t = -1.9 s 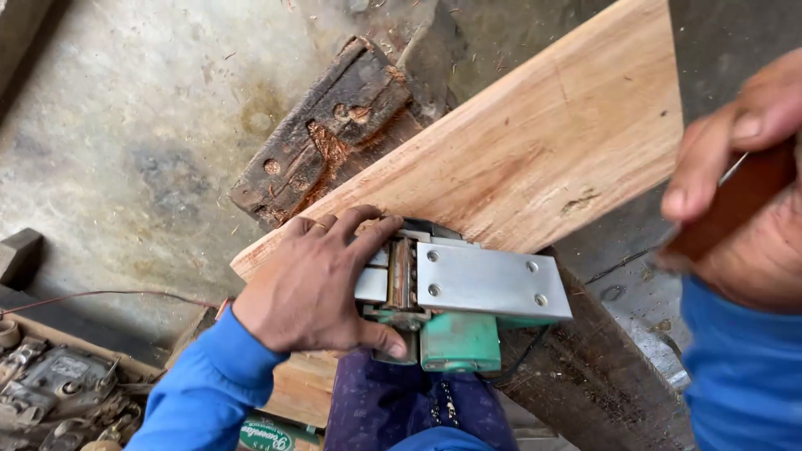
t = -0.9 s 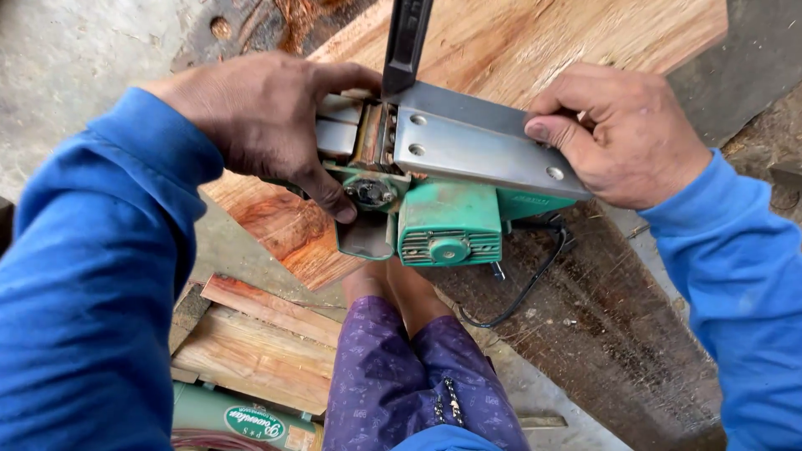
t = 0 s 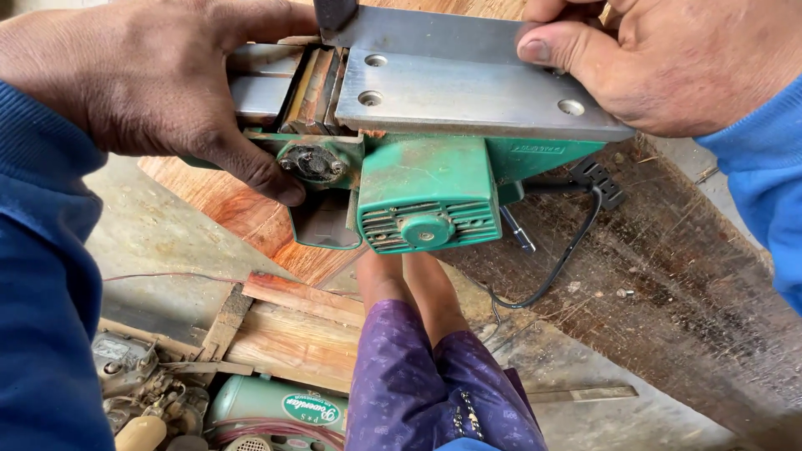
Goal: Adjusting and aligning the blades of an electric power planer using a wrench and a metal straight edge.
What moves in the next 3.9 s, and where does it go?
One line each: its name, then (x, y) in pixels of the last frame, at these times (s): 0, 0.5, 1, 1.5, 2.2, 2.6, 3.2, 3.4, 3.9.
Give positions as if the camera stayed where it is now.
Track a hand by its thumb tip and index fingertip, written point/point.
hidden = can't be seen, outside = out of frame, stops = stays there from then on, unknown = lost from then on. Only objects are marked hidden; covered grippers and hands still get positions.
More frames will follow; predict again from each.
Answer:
green electric power planer: (416, 144) (409, 152) (411, 152) (417, 150) (419, 143) (418, 145) (388, 148) (405, 137) (400, 139)
metal try square with black handle: (395, 31) (388, 42) (391, 36) (391, 34) (379, 84) (371, 86) hidden outside outside
left hand: (286, 206)/(334, 38) (293, 206)/(327, 37) (288, 206)/(322, 23) (292, 203)/(324, 15) (296, 197)/(310, 55) (284, 197)/(331, 29) (298, 192)/(326, 16) (299, 205)/(326, 36) (291, 205)/(321, 36)
right hand: (525, 47)/(526, 51) (516, 61)/(525, 51) (524, 57)/(533, 51) (537, 54)/(533, 61) (554, 69)/(559, 68) (548, 76)/(548, 73) (350, 3)/outside unknown

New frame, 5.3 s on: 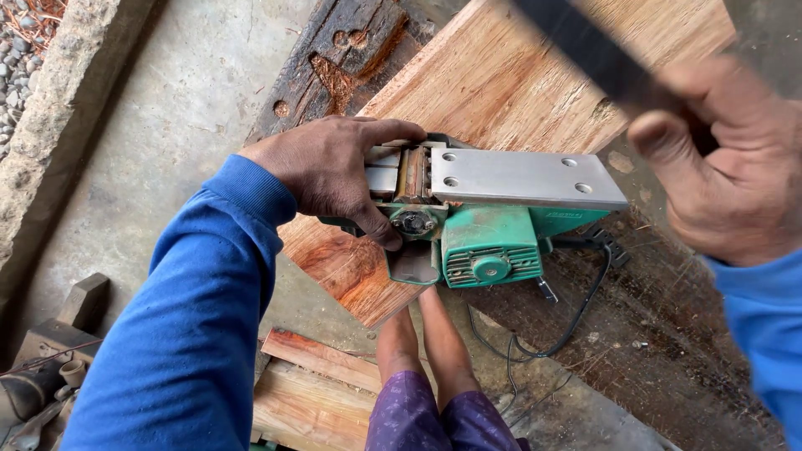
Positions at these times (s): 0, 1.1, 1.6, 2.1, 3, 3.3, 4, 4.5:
metal try square with black handle: hidden (459, 183) (455, 176) (458, 171) (492, 108) (486, 128) (471, 183) (458, 179)
left hand: (385, 244)/(415, 137) (369, 246)/(403, 131) (373, 246)/(413, 141) (371, 245)/(412, 138) (376, 245)/(411, 137) (376, 248)/(412, 137) (376, 246)/(419, 138) (383, 254)/(411, 163)

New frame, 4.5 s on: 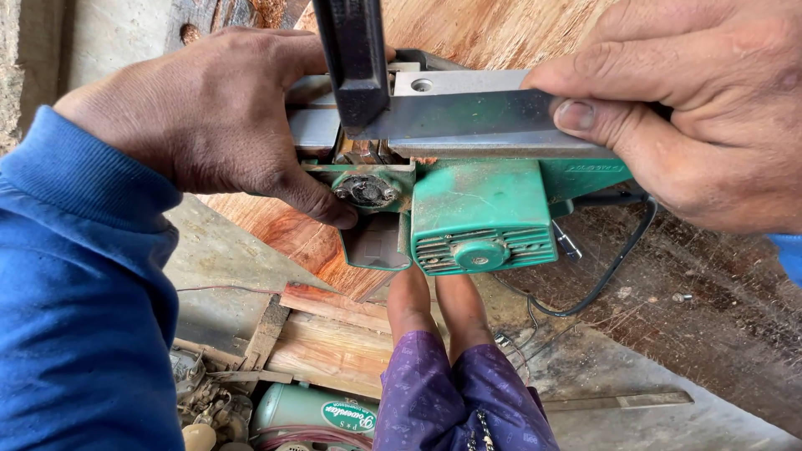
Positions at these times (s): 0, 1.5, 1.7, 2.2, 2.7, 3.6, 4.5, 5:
green electric power planer: (460, 169) (470, 174) (469, 174) (466, 172) (466, 169) (466, 170) (464, 190) (463, 190)
metal try square with black handle: (420, 115) (440, 124) (438, 122) (449, 122) (418, 118) (439, 63) stops
left hand: (335, 225)/(364, 98) (338, 222)/(360, 60) (335, 220)/(370, 57) (335, 219)/(375, 57) (335, 225)/(386, 93) (334, 222)/(379, 59) (335, 231)/(386, 57) (325, 229)/(366, 19)
right hand: (563, 98)/(536, 79) (600, 95)/(562, 77) (593, 94)/(560, 79) (593, 100)/(570, 85) (563, 106)/(539, 83) (590, 68)/(562, 54) (545, 81)/(535, 50) (550, 75)/(530, 60)

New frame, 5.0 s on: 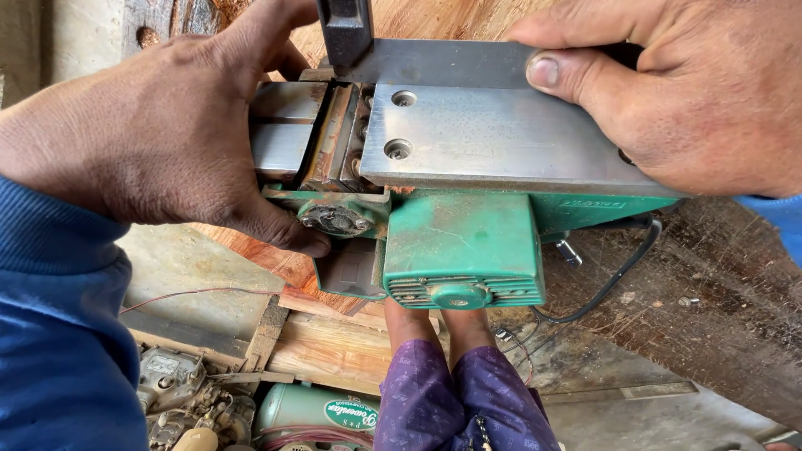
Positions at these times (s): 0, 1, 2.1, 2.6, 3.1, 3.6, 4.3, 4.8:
green electric power planer: (445, 195) (434, 213) (443, 199) (445, 201) (445, 200) (446, 201) (450, 185) (458, 194)
metal try square with black handle: (403, 61) (287, 138) (340, 111) (333, 139) (343, 139) (363, 139) (398, 50) (390, 50)
left hand: (300, 243)/(329, 15) (311, 247)/(356, 96) (320, 245)/(357, 66) (309, 251)/(360, 73) (314, 251)/(349, 84) (303, 247)/(347, 79) (315, 238)/(349, 62) (312, 248)/(348, 58)
right hand: (530, 69)/(509, 52) (406, 162)/(380, 111) (441, 128)/(418, 88) (418, 149)/(405, 108) (415, 152)/(405, 115) (422, 142)/(404, 113) (447, 81)/(441, 52) (425, 72)/(413, 42)

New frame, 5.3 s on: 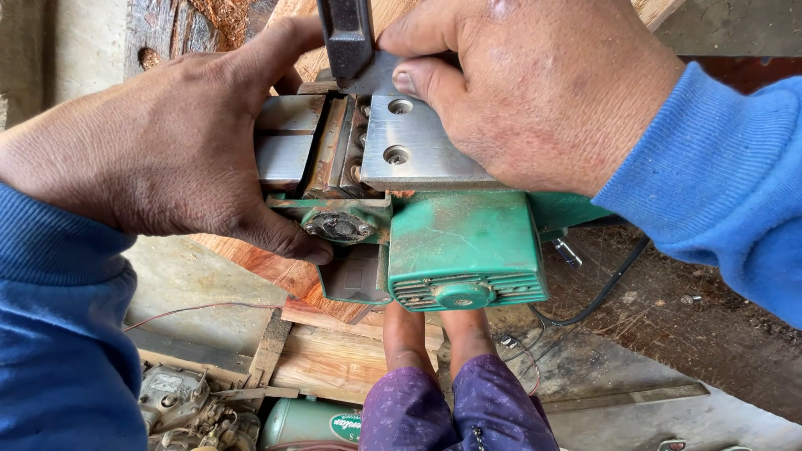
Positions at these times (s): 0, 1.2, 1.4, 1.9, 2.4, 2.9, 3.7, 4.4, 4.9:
green electric power planer: (442, 200) (426, 196) (449, 221) (460, 191) (439, 179) (432, 193) (428, 194) (423, 186) (412, 188)
metal try square with black handle: (368, 70) (799, 263) (766, 278) outside stops
left hand: (315, 255)/(338, 28) (353, 248)/(290, 116) (357, 249)/(309, 164) (344, 227)/(314, 188) (307, 199)/(276, 160) (305, 204)/(283, 168) (310, 208)/(289, 170) (308, 201)/(293, 165) (310, 205)/(296, 170)
right hand: (402, 87)/(396, 66) (725, 269)/(734, 251) (706, 283)/(715, 265) (563, 109)/(565, 95) (387, 98)/(384, 107) (376, 104)/(387, 110) (367, 96)/(382, 115) (363, 91)/(383, 108) (385, 103)/(372, 98)

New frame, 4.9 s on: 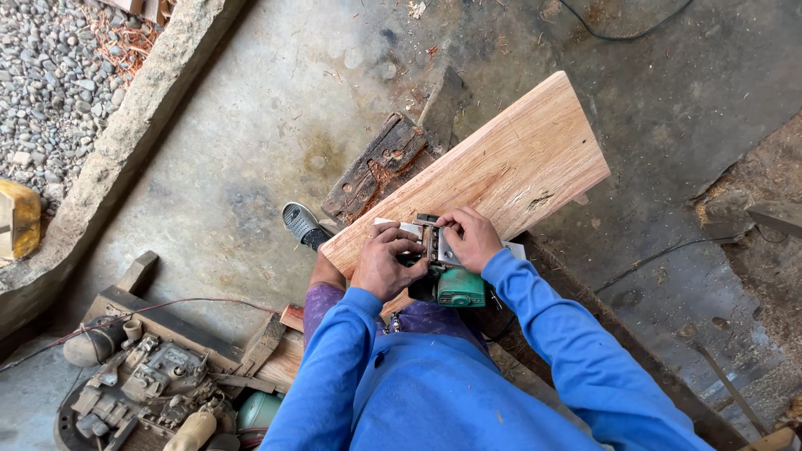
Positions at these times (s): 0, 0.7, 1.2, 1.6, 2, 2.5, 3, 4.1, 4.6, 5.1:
green electric power planer: (454, 267) (465, 274) (471, 267) (459, 279) (456, 279) (464, 275) stops
small metal socket wrench: hidden (498, 296) (516, 329) (470, 231) (461, 223) (470, 218) (435, 219) (435, 216) (434, 215) (452, 205)
left hand: (423, 264)/(420, 250) (429, 301)/(433, 226) (436, 298)/(426, 228) (437, 303)/(425, 237) (437, 300)/(425, 237) (441, 306)/(428, 232) (432, 283)/(417, 228) (430, 270)/(415, 215) (430, 270)/(414, 221) (432, 297)/(427, 223)
right hand: (449, 231)/(443, 225) (489, 296)/(514, 290) (504, 338)/(510, 326) (454, 240)/(466, 249) (440, 238)/(455, 239) (456, 220)/(456, 218) (438, 225)/(435, 223) (437, 220)/(436, 216) (434, 221)/(434, 220) (455, 214)/(452, 211)

